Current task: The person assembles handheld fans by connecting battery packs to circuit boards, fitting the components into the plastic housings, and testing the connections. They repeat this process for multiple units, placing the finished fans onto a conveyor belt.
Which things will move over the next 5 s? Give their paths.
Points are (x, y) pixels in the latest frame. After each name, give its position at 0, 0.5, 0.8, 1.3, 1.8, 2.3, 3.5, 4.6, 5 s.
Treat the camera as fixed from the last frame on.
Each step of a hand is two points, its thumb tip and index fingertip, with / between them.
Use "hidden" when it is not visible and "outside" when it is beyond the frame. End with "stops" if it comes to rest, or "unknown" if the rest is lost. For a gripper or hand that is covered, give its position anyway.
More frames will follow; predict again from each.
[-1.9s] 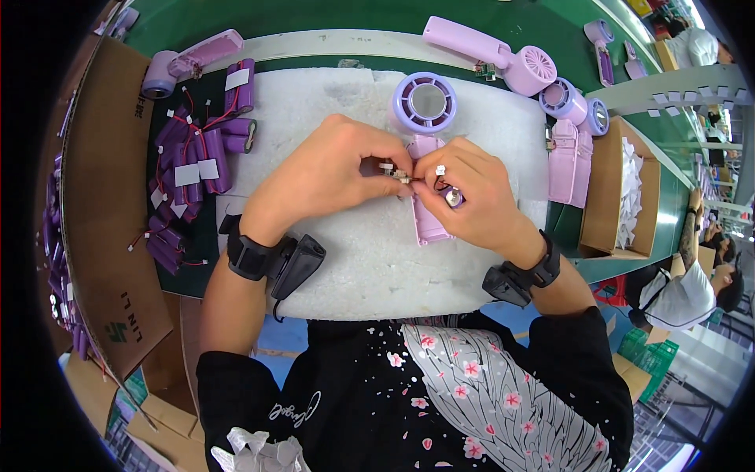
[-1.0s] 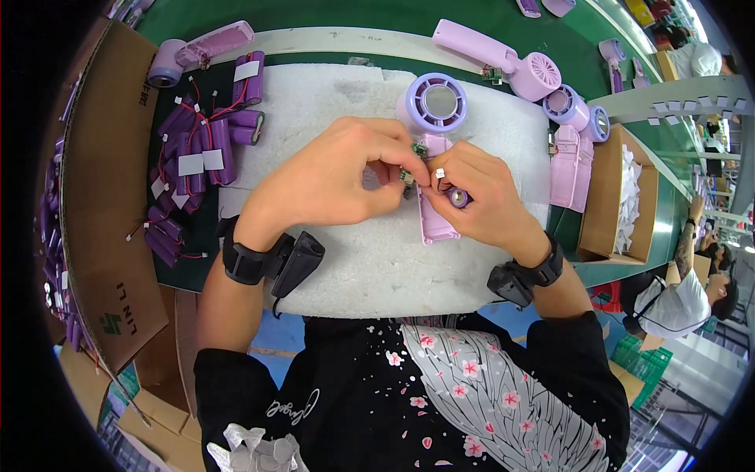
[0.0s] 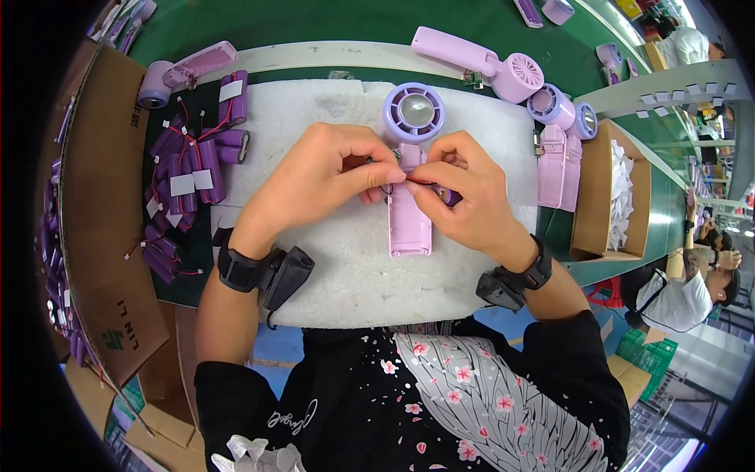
purple battery pack with wires: (449, 195) (457, 183) (456, 184) (458, 180) (455, 185) (454, 180) (457, 177) (465, 181) (462, 187)
small green circuit board: (385, 159) (382, 162) (384, 162) (386, 158) (404, 166) (414, 162) (423, 161) (421, 171) (420, 173)
left hand: (393, 177)/(388, 180) (387, 182)/(399, 166) (387, 190)/(405, 154) (389, 185)/(391, 151) (388, 184)/(415, 155) (388, 178)/(409, 149) (397, 176)/(408, 154) (398, 183)/(410, 163) (392, 181)/(409, 163)
right hand: (413, 185)/(416, 176) (418, 185)/(409, 172) (417, 188)/(408, 174) (419, 179)/(414, 168) (415, 187)/(418, 163) (414, 179)/(429, 144) (419, 172)/(424, 145) (428, 177)/(431, 156) (425, 181)/(429, 162)

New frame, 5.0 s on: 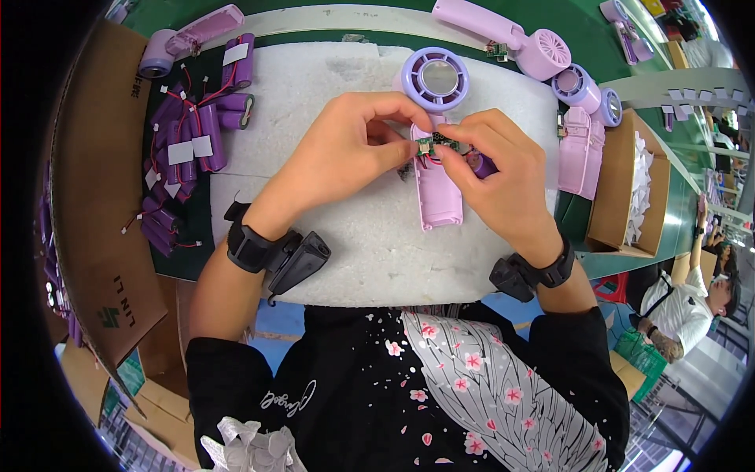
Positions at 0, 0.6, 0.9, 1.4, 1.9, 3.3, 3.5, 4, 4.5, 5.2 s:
pink fan housing with lavender head: (436, 135) (433, 131) (409, 108) (407, 107) (409, 107) (400, 112) (412, 108) stops
purple battery pack with wires: (480, 163) (481, 171) (475, 144) (463, 143) (465, 143) (460, 138) (464, 160) (468, 187) (440, 180) (419, 173)
small green circuit board: (436, 145) (432, 143) (408, 115) (406, 115) (409, 114) (405, 115) (415, 117) (412, 121) (421, 118) (423, 119)
left hand: (406, 153)/(425, 134) (397, 154)/(435, 137) (389, 134)/(413, 110) (391, 131)/(411, 109) (391, 130)/(416, 108) (391, 131)/(414, 110) (399, 131)/(420, 108) (405, 135)/(420, 108) (404, 132)/(420, 107) (396, 131)/(426, 106)
right hand: (442, 154)/(447, 135) (450, 184)/(447, 136) (472, 161)/(458, 117) (473, 161)/(475, 152) (480, 161)/(483, 152) (466, 161)/(461, 114) (458, 172)/(449, 120) (491, 247)/(431, 135) (449, 226)/(431, 140) (427, 206)/(428, 154)

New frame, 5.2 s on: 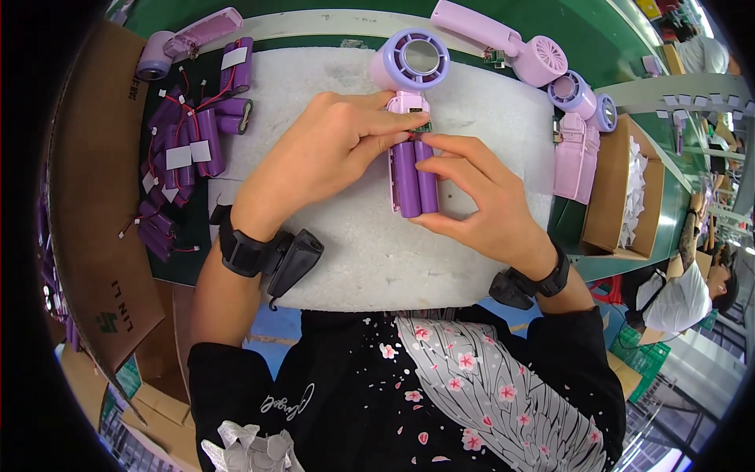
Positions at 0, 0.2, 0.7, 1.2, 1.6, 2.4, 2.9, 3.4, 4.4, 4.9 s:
pink fan housing with lavender head: (410, 117) (412, 115) (411, 115) (408, 121) (405, 121) (545, 8) (600, 34) stops
purple battery pack with wires: (415, 178) (417, 171) (412, 166) (412, 173) (448, 167) (557, 28) hidden hidden (603, 51) (603, 51)
small green circuit board: (419, 125) (419, 125) (413, 124) (414, 130) (438, 129) hidden hidden hidden hidden hidden
pink fan housing with lavender head: hidden hidden hidden hidden hidden outside outside outside (330, 188) (301, 169)
purple battery pack with wires: (236, 65) (236, 65) (236, 65) (236, 65) (236, 65) (236, 65) (236, 65) (236, 65) (281, 73) outside
left hand: (392, 137)/(422, 113) (398, 130)/(427, 111) (404, 165)/(421, 113) (403, 166)/(421, 120) (444, 160)/(454, 111) (455, 119)/(464, 101) (450, 94)/(452, 92) (424, 67)/(420, 61) (428, 107)/(431, 88) (435, 119)/(425, 107)
right hand: (423, 211)/(424, 160) (421, 205)/(434, 166) (413, 207)/(429, 157) (416, 213)/(415, 145) (428, 175)/(449, 115) (544, 11)/(558, 2) outside outside (321, 77)/(282, 70) outside

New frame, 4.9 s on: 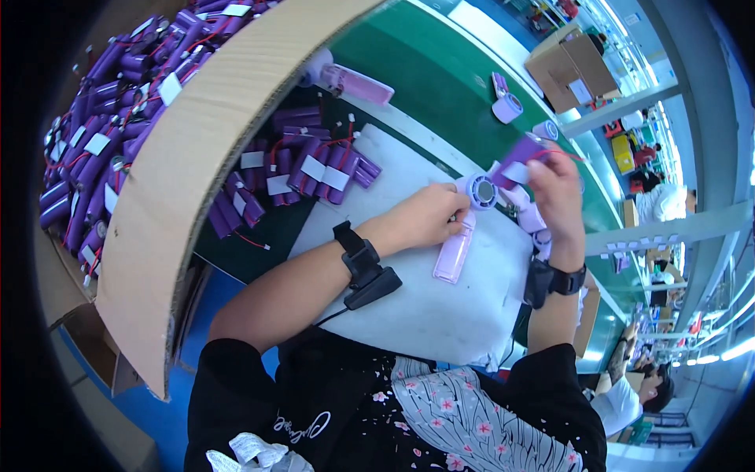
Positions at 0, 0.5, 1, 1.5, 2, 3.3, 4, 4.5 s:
pink fan housing with lavender head: (465, 224) (473, 238) (470, 235) (463, 237) (460, 237) (451, 235) stops
purple battery pack with wires: (519, 163) (491, 251) (470, 265) (464, 264) (461, 265) (455, 269) (467, 262) (477, 269)
small green circuit board: hidden (462, 227) (445, 239) (445, 239) (439, 252) (447, 237) stops
left hand: (459, 230)/(455, 220) (447, 252)/(444, 238) (427, 257)/(432, 244) (420, 255)/(432, 243) (411, 245)/(434, 244) (442, 252)/(450, 244) (439, 244)/(437, 242) (437, 250)/(445, 243)
right hand: (525, 160)/(519, 136) (460, 253)/(477, 234) (439, 258)/(450, 241) (434, 259)/(442, 249) (431, 261)/(438, 251) (433, 262)/(440, 250) (440, 262)/(445, 254) (448, 265)/(454, 263)

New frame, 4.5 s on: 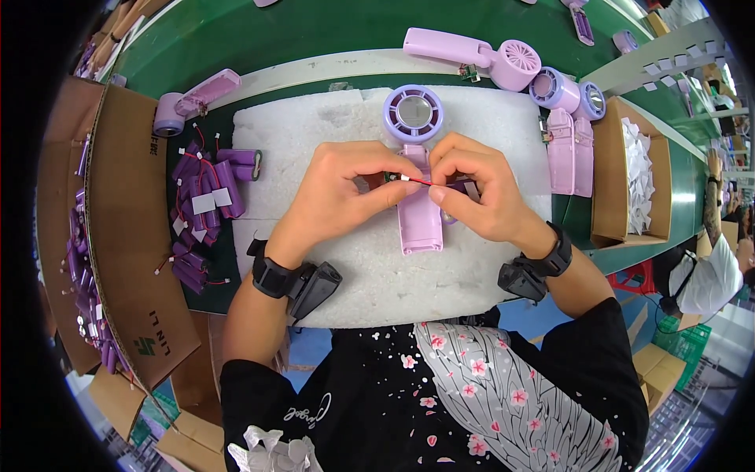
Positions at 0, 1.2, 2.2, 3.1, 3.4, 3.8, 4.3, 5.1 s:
small green circuit board: (390, 177) (386, 166) (396, 167) (409, 165) (415, 172) (420, 167) stops
left hand: (407, 188)/(414, 174) (387, 191)/(395, 160) (396, 197)/(398, 171) (396, 189)/(411, 159) (395, 193)/(416, 163) (397, 188)/(411, 155) (400, 185)/(409, 157) (391, 180)/(403, 164)
right hand: (431, 198)/(439, 191) (419, 192)/(418, 184) (427, 194)/(428, 187) (427, 196)/(430, 189) (425, 194)/(423, 176) (426, 184)/(423, 151) (426, 182)/(425, 149) (421, 181)/(423, 155)

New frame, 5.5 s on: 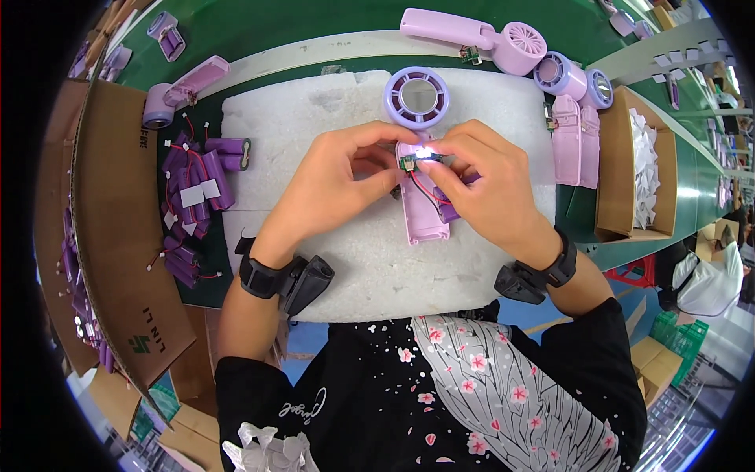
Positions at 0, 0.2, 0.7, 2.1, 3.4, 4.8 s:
pink fan housing with lavender head: (420, 152) (420, 152) (421, 153) (409, 140) (413, 135) (403, 133)
purple battery pack with wires: (455, 197) (455, 198) (453, 201) (452, 186) (455, 178) (455, 187)
small green circuit board: (420, 159) (421, 159) (420, 162) (407, 151) (413, 142) (405, 141)
left hand: (401, 177)/(414, 145) (398, 172)/(414, 144) (398, 169)/(417, 145) (389, 171)/(414, 143) (397, 157)/(421, 131) (391, 156)/(412, 126)
right hand: (428, 166)/(430, 147) (428, 166)/(428, 147) (427, 169)/(428, 152) (467, 207)/(469, 192) (474, 196)/(474, 188) (444, 207)/(447, 178)

